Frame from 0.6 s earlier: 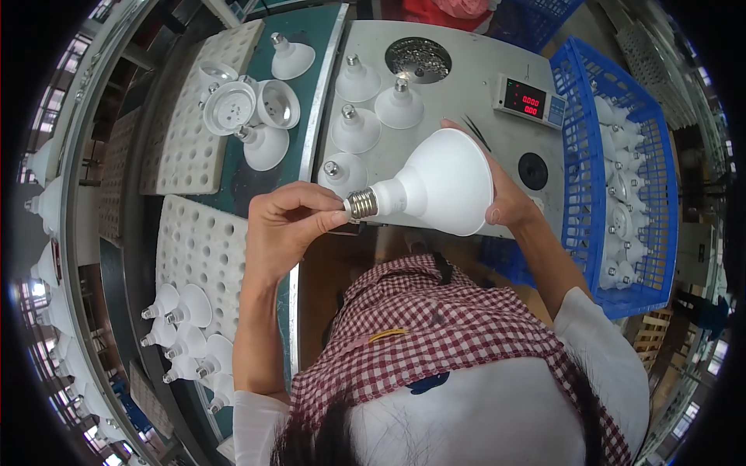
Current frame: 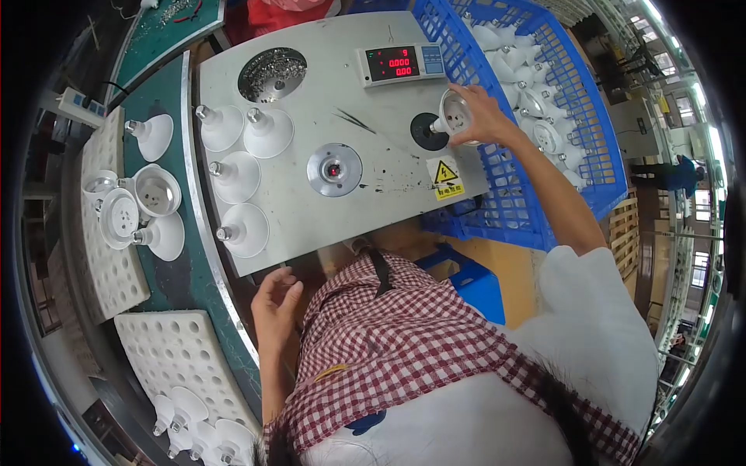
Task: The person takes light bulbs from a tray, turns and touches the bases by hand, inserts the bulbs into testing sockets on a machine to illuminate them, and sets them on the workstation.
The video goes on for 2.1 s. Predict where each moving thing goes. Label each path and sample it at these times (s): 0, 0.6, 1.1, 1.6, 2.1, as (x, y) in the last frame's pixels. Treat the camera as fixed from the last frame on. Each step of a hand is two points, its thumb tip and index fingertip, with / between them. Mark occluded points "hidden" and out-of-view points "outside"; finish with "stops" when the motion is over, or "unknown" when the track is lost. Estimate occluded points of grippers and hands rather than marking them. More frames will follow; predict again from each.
white light bulb: (452, 115) (426, 117) (343, 156) (316, 174) (263, 146)
left hand: (298, 286)/(288, 270) (317, 282)/(309, 269) (299, 290)/(292, 278) (284, 305)/(279, 296) (245, 317)/(239, 308)
right hand: (454, 140)/(449, 83) (437, 142)/(425, 95) (367, 181)/(329, 126) (346, 193)/(294, 161) (264, 126)/(266, 117)

